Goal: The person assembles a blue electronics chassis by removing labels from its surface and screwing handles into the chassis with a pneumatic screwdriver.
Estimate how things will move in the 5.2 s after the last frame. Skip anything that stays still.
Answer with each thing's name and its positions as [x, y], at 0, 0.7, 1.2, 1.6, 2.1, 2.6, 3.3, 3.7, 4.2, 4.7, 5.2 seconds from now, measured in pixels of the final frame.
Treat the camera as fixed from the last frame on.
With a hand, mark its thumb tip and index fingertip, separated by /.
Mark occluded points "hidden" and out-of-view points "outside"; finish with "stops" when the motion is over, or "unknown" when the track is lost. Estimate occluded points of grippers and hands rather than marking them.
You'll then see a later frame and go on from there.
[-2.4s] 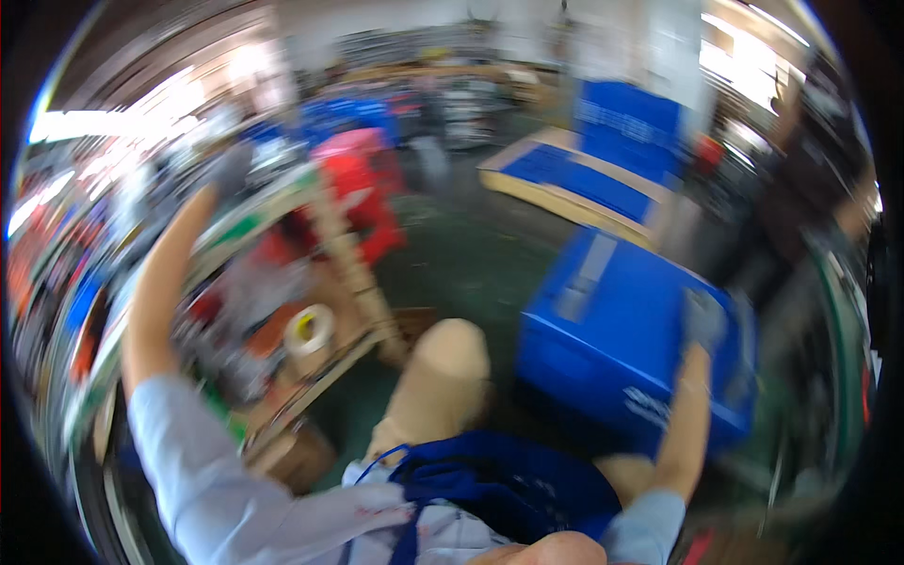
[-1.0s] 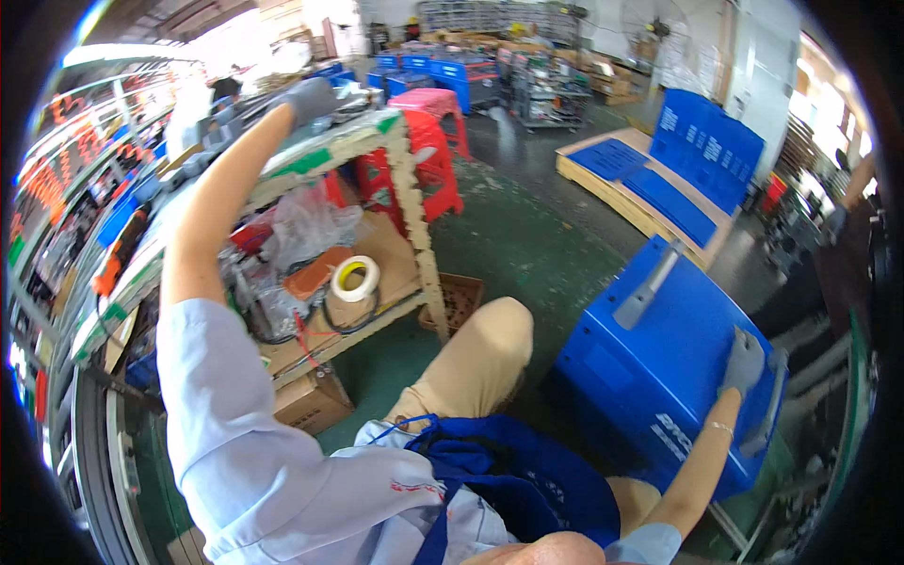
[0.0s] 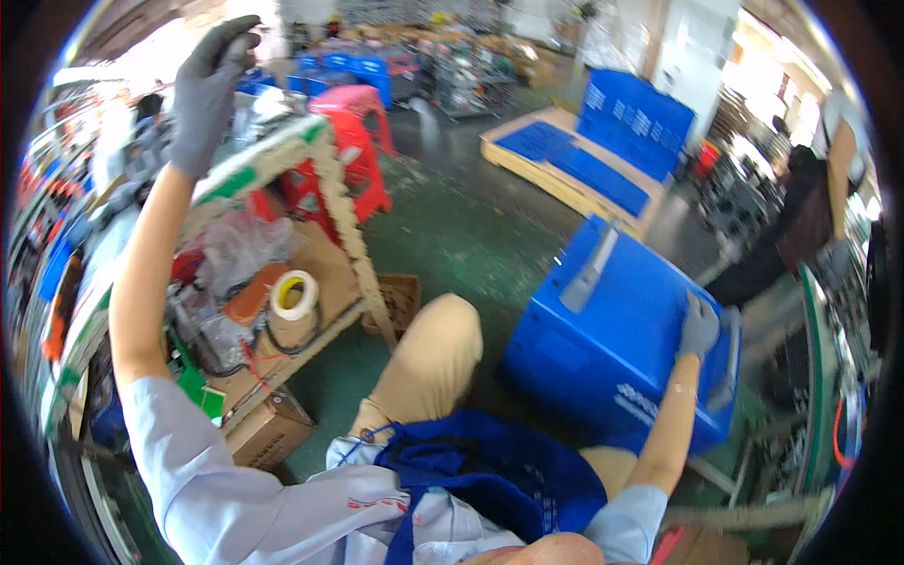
blue electronics chassis with handles: [621, 336] [634, 330] [628, 350] [625, 346] [620, 313] [619, 303] [604, 297] stops
small metal blade: hidden hidden hidden hidden hidden hidden [560, 342] [566, 346] [568, 360] stops
left hand: [248, 45]/[255, 25] [619, 238]/[612, 215] [634, 247]/[639, 233] [636, 235]/[639, 228] [608, 217]/[600, 217] [618, 230]/[606, 234] [560, 247]/[558, 241] [566, 325]/[566, 323] [561, 337]/[558, 338] [560, 344]/[557, 347] [562, 349]/[564, 351]
right hand: [694, 296]/[695, 294] [749, 380]/[752, 377] [757, 386]/[761, 390] [765, 411]/[770, 402] [746, 311]/[749, 318] [751, 303]/[750, 306] [550, 352]/[547, 351] [558, 353]/[552, 355] [560, 366]/[552, 367] stops

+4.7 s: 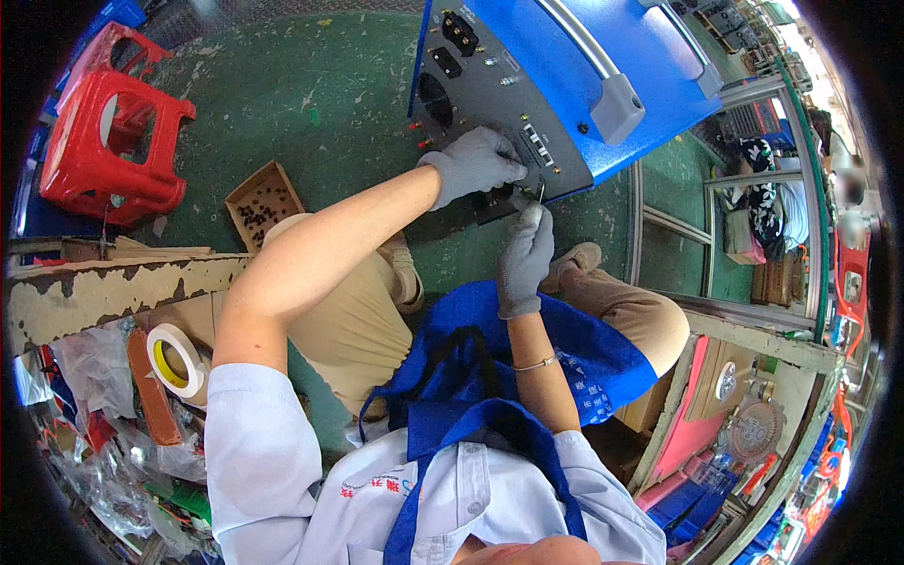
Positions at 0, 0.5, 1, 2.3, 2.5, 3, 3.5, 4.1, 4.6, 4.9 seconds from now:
small metal blade: [541, 195] [542, 194] [540, 193] [548, 192] [544, 191] [542, 191] [549, 221] [600, 248] [603, 243] [612, 231]
left hand: [523, 175]/[515, 176] [531, 182]/[528, 179] [531, 178]/[528, 178] [528, 176]/[525, 169] [529, 175]/[527, 169] [539, 174]/[535, 167] [549, 170]/[533, 164] [533, 174]/[525, 174] [551, 167]/[536, 163] [539, 167]/[525, 168]
right hand: [532, 210]/[522, 204] [540, 213]/[522, 206] [536, 212]/[523, 206] [539, 212]/[539, 202] [538, 211]/[534, 203] [539, 206]/[523, 201] [546, 241]/[528, 232] [594, 265]/[569, 252] [603, 259]/[581, 245] [611, 250]/[587, 238]

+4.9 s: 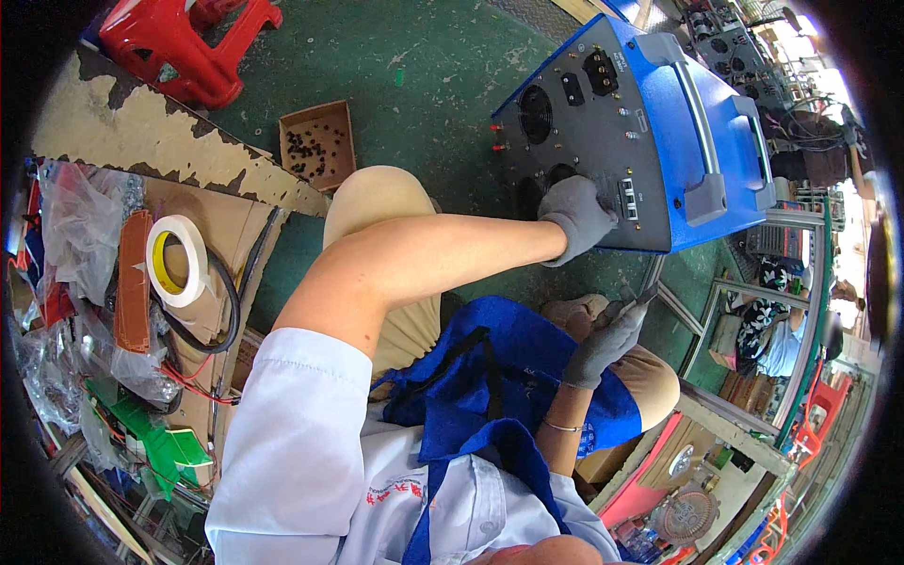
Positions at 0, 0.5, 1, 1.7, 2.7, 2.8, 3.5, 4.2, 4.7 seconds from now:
small metal blade: [647, 295] [651, 298] [649, 292] [650, 296] [757, 164] [756, 167] [733, 136] hidden hidden
left hand: [610, 216]/[596, 211] [620, 225]/[602, 220] [625, 228]/[612, 219] [618, 221]/[606, 213] [570, 206]/[563, 204] [574, 209]/[565, 205] [602, 224]/[595, 216] [601, 216]/[597, 206] [590, 213]/[574, 205]
right hand: [642, 311]/[622, 293] [647, 312]/[627, 293] [644, 306]/[625, 288] [644, 310]/[621, 292] [752, 176]/[746, 160] [749, 177]/[743, 161] [729, 152]/[725, 147] [721, 143]/[718, 145] [721, 142]/[716, 152]

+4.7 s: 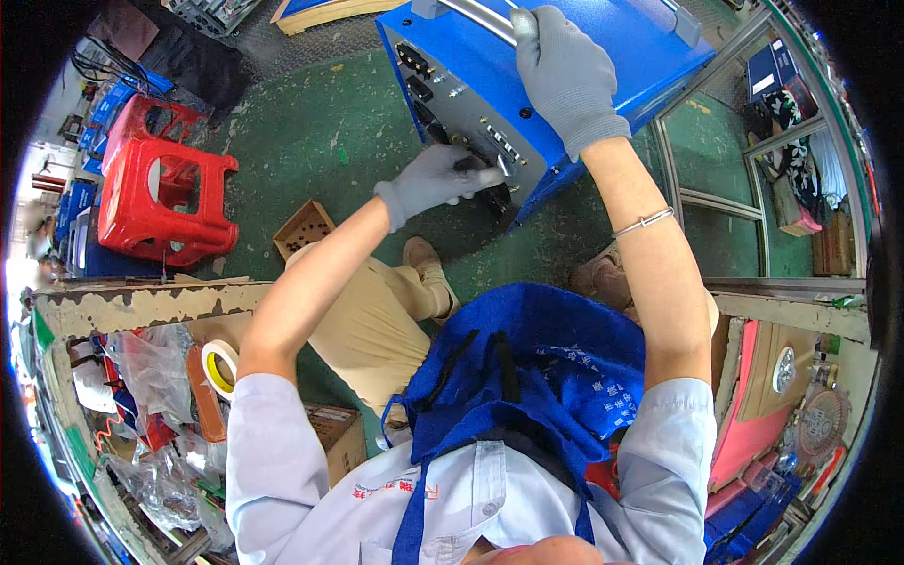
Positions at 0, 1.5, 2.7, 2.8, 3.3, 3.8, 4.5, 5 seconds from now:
small metal blade: hidden hidden [519, 89] [518, 90] [511, 86] [546, 62] [612, 8] [608, 6]
silver label film: [504, 167] [397, 51] outside outside outside outside [464, 50] [456, 57]
left hand: [494, 179]/[488, 179] [410, 59]/[411, 57] outside outside outside [431, 4]/[428, 11] [457, 76]/[450, 59] [440, 83]/[441, 68]
right hand: [521, 20]/[540, 31] [527, 69]/[537, 58] [512, 105]/[526, 112] [511, 105]/[524, 112] [504, 98]/[519, 107] [555, 100]/[562, 88] [613, 31]/[607, 27] [610, 29]/[606, 27]

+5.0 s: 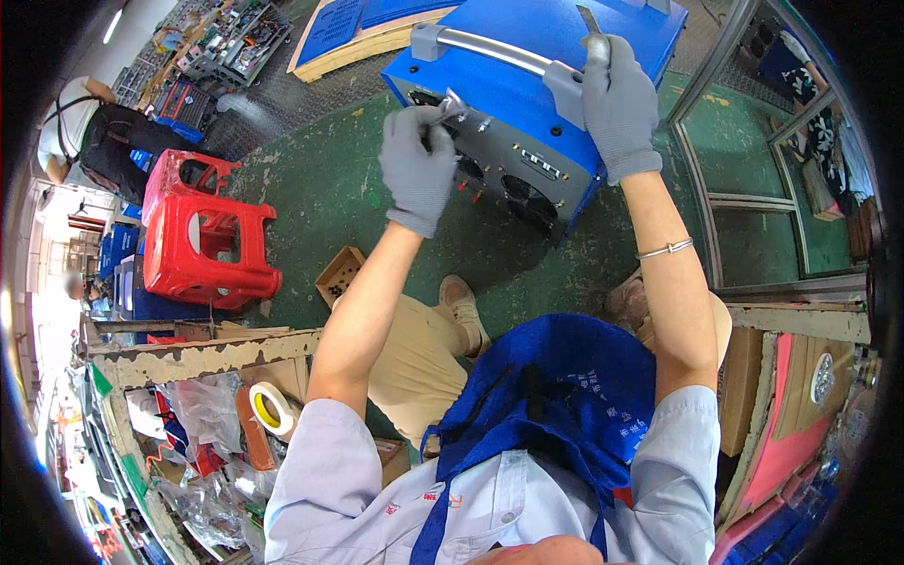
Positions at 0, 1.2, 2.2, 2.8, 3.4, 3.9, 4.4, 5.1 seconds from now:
small metal blade: [589, 21] [614, 28] [565, 24] [564, 17] [585, 25] [574, 26] [609, 23] [804, 303]
silver label film: [452, 105] [333, 94] [84, 366] hidden hidden hidden [93, 352] hidden
left hand: [442, 133]/[439, 119] [303, 154]/[277, 122] [72, 388]/[88, 367] [383, 131]/[367, 119] [482, 118]/[474, 118] [319, 211]/[310, 211] [97, 391]/[96, 368] unknown
right hand: [596, 47]/[594, 44] [607, 60]/[609, 43] [567, 34]/[571, 40] [569, 39]/[574, 43] [598, 45]/[589, 44] [550, 67]/[566, 50] [617, 42]/[608, 32] [787, 318]/[792, 296]

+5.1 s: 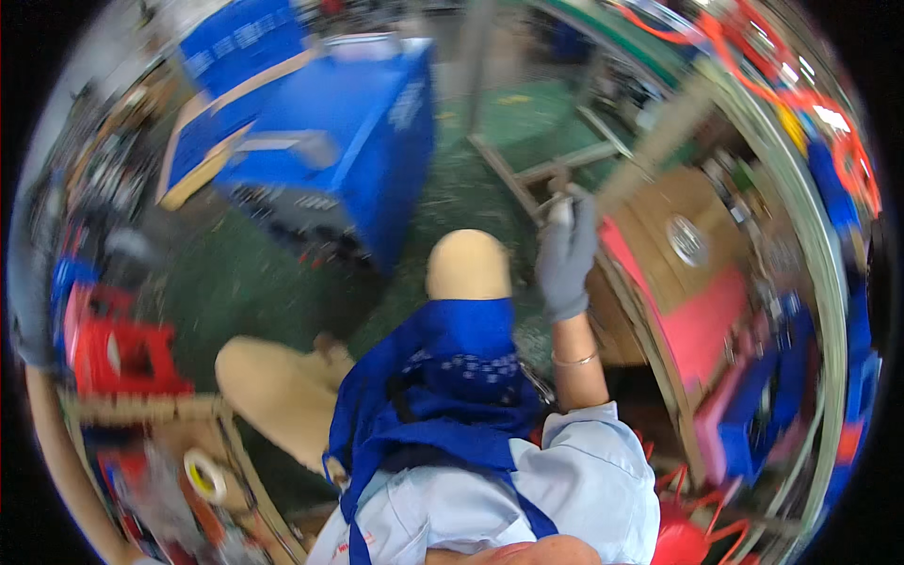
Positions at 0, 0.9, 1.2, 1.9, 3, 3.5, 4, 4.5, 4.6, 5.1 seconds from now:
blue electronics chassis with handles: [332, 155] [327, 154] [330, 169] [317, 217] [344, 244] [340, 233] [340, 233] [335, 232] [331, 231] [325, 231]
small metal blade: [559, 184] [677, 303] [677, 303] [677, 303] [677, 303] [677, 303] hidden hidden hidden hidden
pneumatic screwdriver: hidden hidden hidden hidden hidden [556, 396] [610, 353] [548, 97] [555, 92] [482, 94]
right hand: [560, 207]/[558, 190] [485, 154]/[505, 114] [416, 86]/[437, 53] [375, 106]/[384, 96] [547, 384]/[535, 377] [553, 374]/[551, 367] [578, 332]/[608, 309] [572, 32]/outside [584, 27]/outside [506, 57]/[523, 13]

